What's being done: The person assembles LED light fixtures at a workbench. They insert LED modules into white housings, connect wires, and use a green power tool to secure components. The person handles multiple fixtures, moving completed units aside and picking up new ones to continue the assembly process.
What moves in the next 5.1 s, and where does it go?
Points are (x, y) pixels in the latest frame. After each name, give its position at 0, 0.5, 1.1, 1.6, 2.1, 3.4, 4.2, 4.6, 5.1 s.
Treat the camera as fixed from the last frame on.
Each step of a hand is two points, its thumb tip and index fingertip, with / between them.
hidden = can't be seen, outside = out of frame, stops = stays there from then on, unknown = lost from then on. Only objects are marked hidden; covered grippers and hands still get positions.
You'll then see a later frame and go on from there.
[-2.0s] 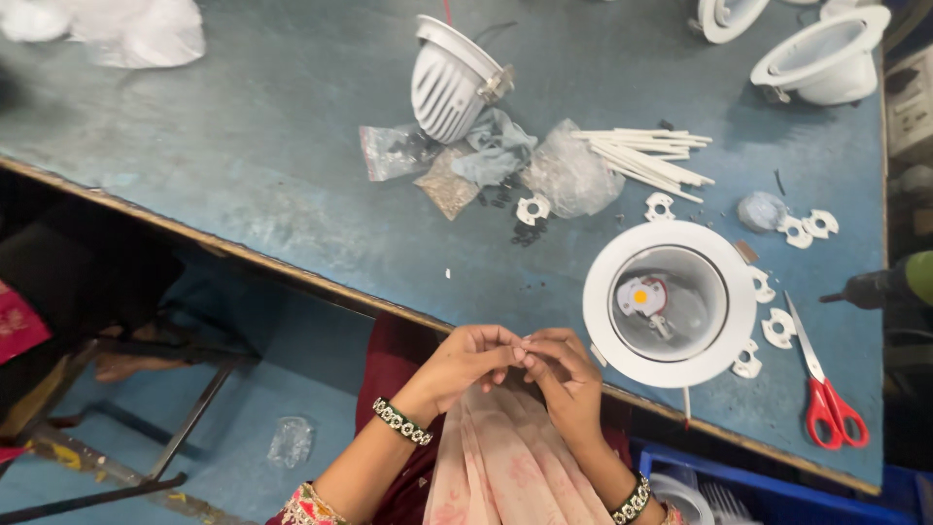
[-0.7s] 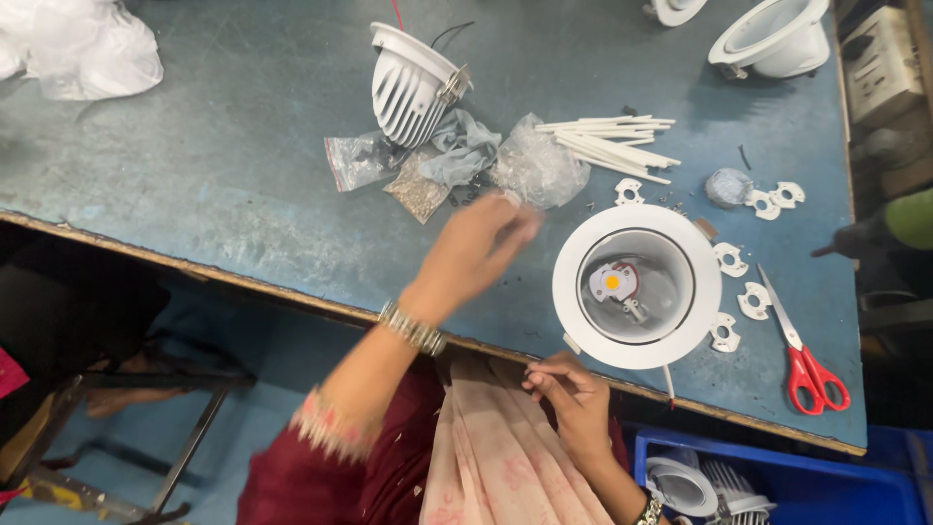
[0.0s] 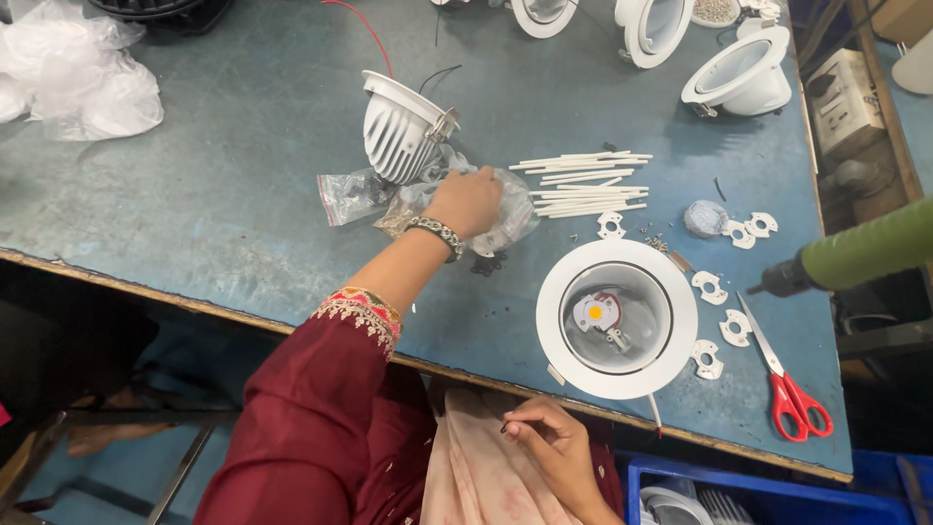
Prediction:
crumpled clear plastic bag: (496, 211) (493, 200) (486, 196) (485, 204) (503, 193) (519, 201) stops
crumpled grey-blue rag: hidden hidden hidden (437, 170) (426, 191) (467, 181) (440, 177) stops
small clear bag of screws: (394, 219) (394, 219) (394, 219) (394, 219) (394, 219) (449, 207) (430, 214) stops
tiny black clip: (504, 427) (507, 438) (501, 443) (506, 440) (495, 439) (506, 435) (520, 392) (529, 374) (515, 378)
left hand: (487, 203)/(494, 193) (479, 187)/(478, 188) (477, 235)/(487, 162) (428, 197)/(424, 174) (515, 270)/(511, 225) (452, 223)/(471, 215) (463, 248)/(460, 241) (464, 242)/(461, 237) (498, 382)/(502, 379)
right hand: (514, 431)/(511, 422) (515, 439)/(512, 429) (508, 441)/(505, 433) (512, 436)/(511, 430) (504, 438)/(501, 429) (513, 435)/(510, 426) (536, 397)/(534, 388) (540, 380)/(543, 369) (528, 382)/(533, 371)

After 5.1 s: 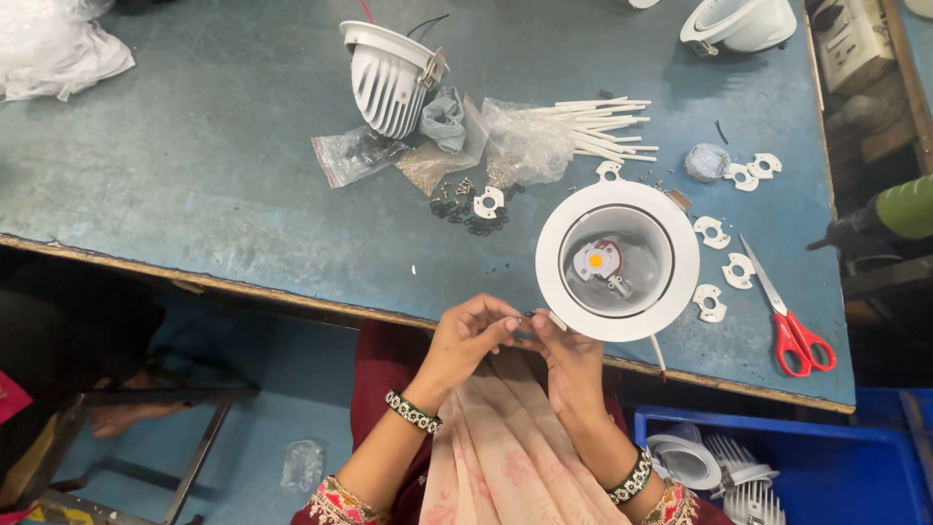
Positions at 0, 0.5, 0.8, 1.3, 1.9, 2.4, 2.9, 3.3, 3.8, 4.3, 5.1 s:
green electric screwdriver: (907, 207) (907, 207) (907, 207) (907, 207) outside (831, 211) (805, 221) (801, 218) (793, 218) (790, 226) (759, 239)
tiny black clip: (526, 316) (520, 327) (523, 356) (613, 369) hidden hidden hidden hidden hidden hidden hidden
left hand: (511, 320)/(514, 317) (512, 326)/(509, 316) (518, 360)/(519, 352) (604, 374)/(598, 367) (615, 269)/(610, 258) (622, 268)/(616, 257) (613, 266)/(614, 258) (612, 263)/(616, 255) (611, 267)/(619, 258) (618, 265)/(618, 256) (621, 269)/(619, 258)
right hand: (539, 321)/(543, 310) (528, 334)/(530, 326) (532, 363)/(528, 356) (630, 385)/(646, 370) outside (879, 256)/(797, 181) (860, 258)/(789, 186) (855, 256)/(783, 182) (854, 257)/(781, 186) (861, 263)/(778, 193) (820, 276)/(753, 195)

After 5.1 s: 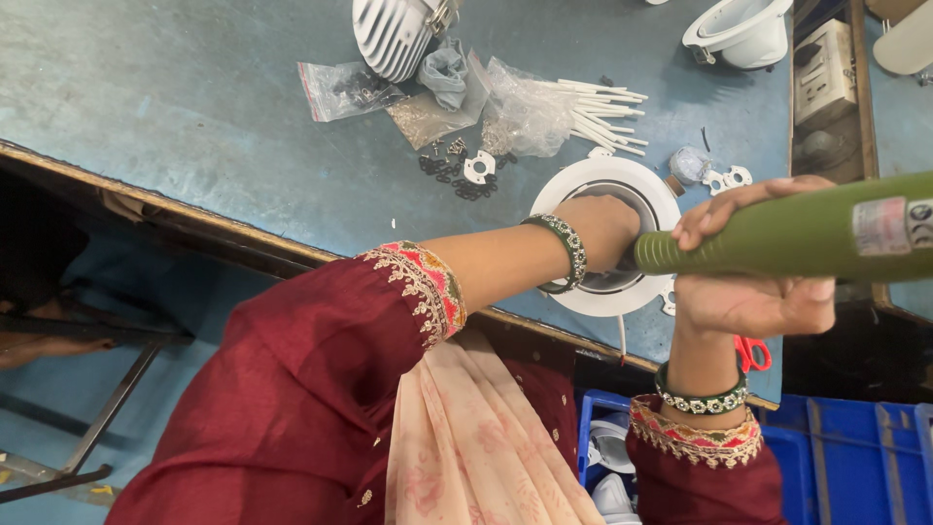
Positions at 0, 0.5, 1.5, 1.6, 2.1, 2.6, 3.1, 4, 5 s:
green electric screwdriver: (802, 236) (828, 228) (834, 226) (837, 226) (835, 226) (836, 231) (815, 254) (784, 249) (776, 258)
left hand: (614, 260)/(612, 249) (603, 258)/(608, 249) (604, 269)/(612, 253) (602, 271)/(611, 254) (603, 269)/(612, 256) (602, 263)/(604, 261) (547, 312)/(560, 274) (563, 273)/(559, 271) (562, 276)/(553, 277)
right hand: (838, 280)/(777, 198) (877, 267)/(800, 199) (871, 266)/(798, 203) (872, 268)/(800, 203) (867, 265)/(795, 204) (875, 272)/(800, 207) (871, 298)/(796, 221) (860, 302)/(790, 215) (864, 332)/(780, 223)

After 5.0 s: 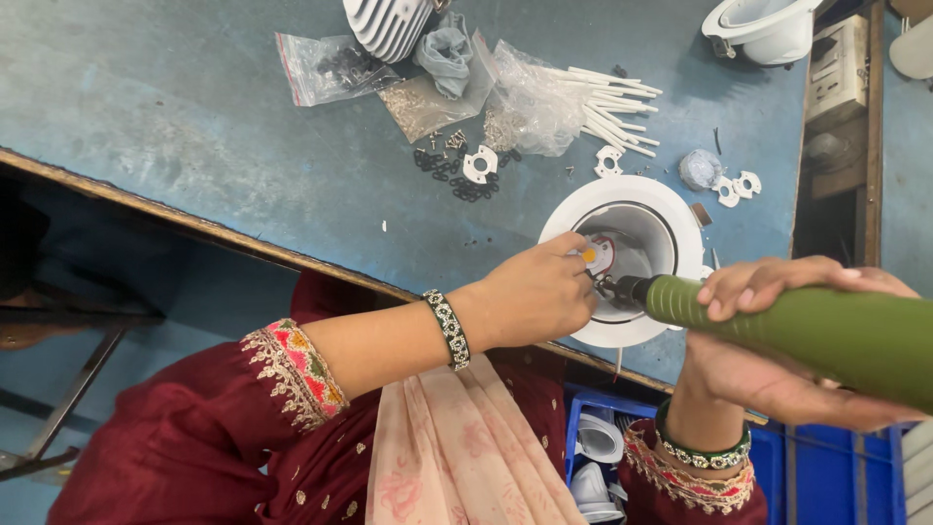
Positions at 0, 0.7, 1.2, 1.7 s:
green electric screwdriver: (828, 332) (773, 361) (755, 362) (831, 327)
right hand: (923, 434)/(834, 289) (775, 387)/(784, 326) (726, 349)/(765, 327) (820, 308)/(844, 281)

